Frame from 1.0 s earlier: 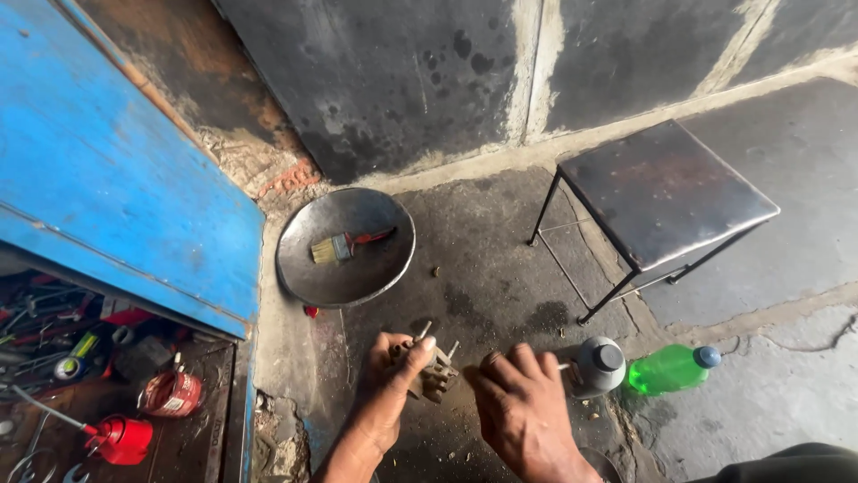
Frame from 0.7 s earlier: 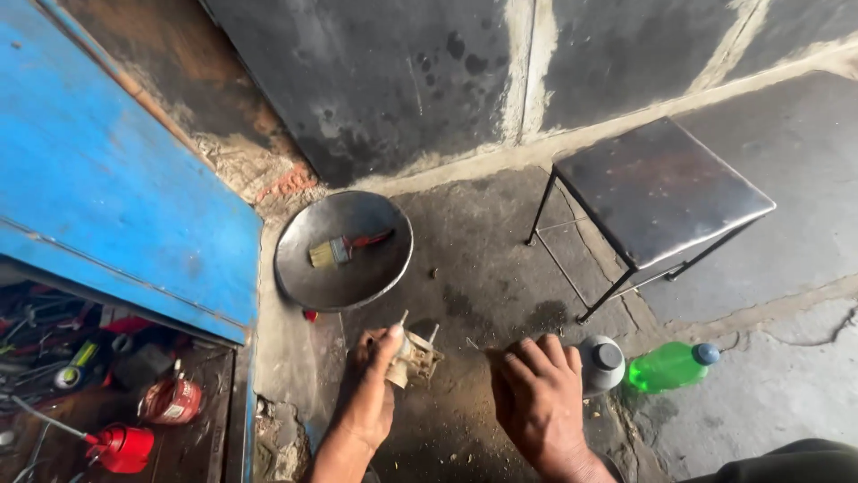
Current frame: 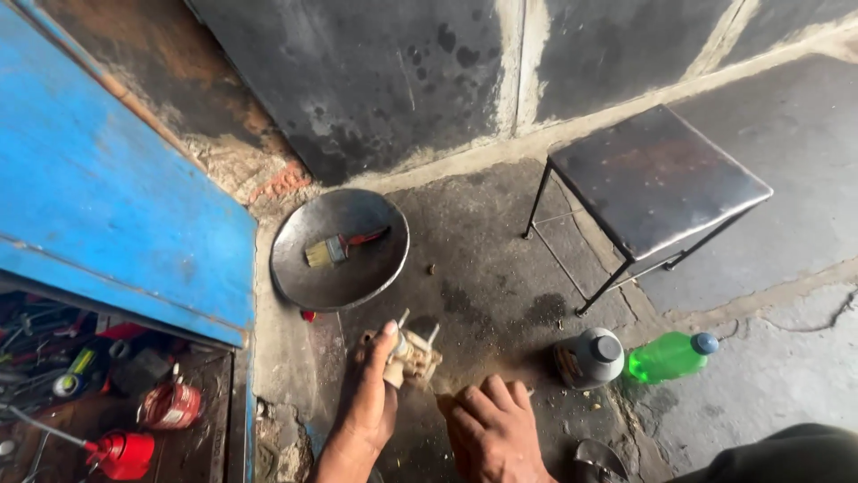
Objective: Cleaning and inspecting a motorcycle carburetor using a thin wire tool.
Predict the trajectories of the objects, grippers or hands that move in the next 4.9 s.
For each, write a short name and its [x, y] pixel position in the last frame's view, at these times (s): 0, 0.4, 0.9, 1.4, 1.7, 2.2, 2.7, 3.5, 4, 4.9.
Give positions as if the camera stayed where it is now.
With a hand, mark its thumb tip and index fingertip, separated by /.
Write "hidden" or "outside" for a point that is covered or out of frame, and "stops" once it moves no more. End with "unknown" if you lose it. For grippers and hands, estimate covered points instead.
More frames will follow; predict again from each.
metal carburetor: [413, 358] [415, 357] [423, 372] [408, 365] [407, 367] [398, 365] [361, 357] [355, 329] [392, 354] [403, 356]
thin metal wire tool: [442, 396] [449, 386] [457, 375] [468, 366] [446, 383] [441, 388] [505, 328] [502, 327] [456, 369] [429, 364]
left hand: [389, 328]/[398, 337] [390, 329]/[397, 341] [411, 338]/[408, 350] [391, 325]/[411, 338] [386, 328]/[411, 345] [378, 329]/[402, 344] [396, 364]/[361, 319] [330, 323]/[338, 308] [353, 339]/[371, 345] [367, 334]/[403, 341]
right hand: [456, 403]/[452, 390] [471, 412]/[465, 381] [480, 388]/[460, 369] [483, 373]/[467, 364] [471, 385]/[459, 376] [473, 393]/[461, 381] [519, 341]/[516, 326] [517, 336]/[516, 322] [474, 375]/[469, 364] [434, 379]/[434, 363]

